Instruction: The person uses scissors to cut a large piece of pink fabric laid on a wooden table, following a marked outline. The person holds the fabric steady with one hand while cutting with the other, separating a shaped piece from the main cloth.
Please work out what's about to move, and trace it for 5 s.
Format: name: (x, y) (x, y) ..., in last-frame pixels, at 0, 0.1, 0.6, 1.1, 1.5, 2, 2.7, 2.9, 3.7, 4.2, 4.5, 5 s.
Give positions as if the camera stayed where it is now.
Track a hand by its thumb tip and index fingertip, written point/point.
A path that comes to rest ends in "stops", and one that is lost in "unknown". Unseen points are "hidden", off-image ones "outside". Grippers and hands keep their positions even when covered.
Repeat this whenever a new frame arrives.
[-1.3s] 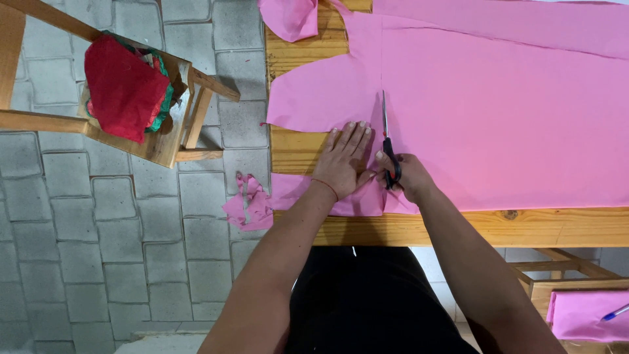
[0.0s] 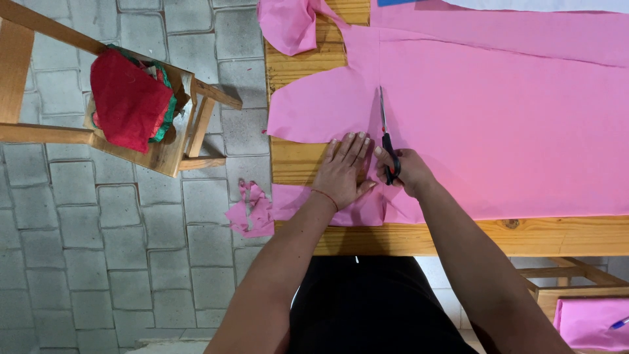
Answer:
black and red scissors: (386, 138) (386, 135) (385, 129) (385, 122) (385, 114) (385, 108) (385, 98) (385, 97) (385, 88) (385, 84) (385, 83) (386, 89)
right hand: (370, 146)/(378, 165) (370, 141)/(378, 162) (369, 135)/(377, 158) (370, 129)/(377, 150) (370, 121)/(377, 143) (371, 116)/(377, 138) (369, 105)/(376, 128) (369, 104)/(377, 128) (372, 93)/(379, 119) (371, 90)/(379, 116) (371, 89)/(379, 115) (374, 95)/(380, 121)

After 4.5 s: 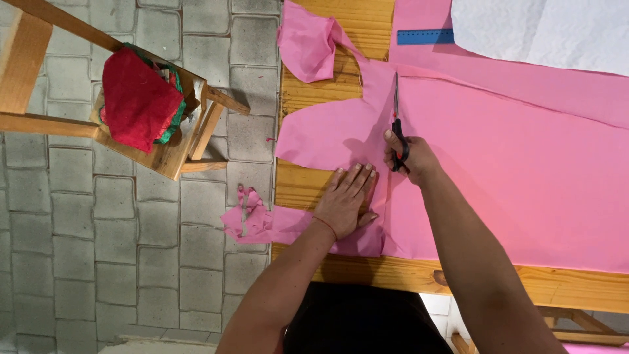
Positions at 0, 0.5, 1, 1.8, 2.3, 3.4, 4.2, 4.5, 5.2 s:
black and red scissors: (397, 123) (397, 128) (397, 126) (426, 196) (448, 230) outside outside outside outside
large shaped pink fabric piece: (556, 184) (556, 184) (556, 184) (556, 184) (556, 184) (561, 200) (531, 197) (532, 199) (584, 228)
left hand: (376, 217)/(375, 172) (377, 216)/(375, 172) (377, 215)/(375, 172) (378, 220)/(376, 176) (382, 226)/(379, 177) (408, 254)/(390, 245) (397, 232)/(387, 253) (394, 242)/(385, 262) (402, 275)/(410, 297)
right hand: (383, 127)/(387, 152) (385, 133)/(388, 157) (383, 131)/(387, 154) (432, 214)/(445, 186) (433, 233)/(462, 214) (600, 261)/outside outside outside outside

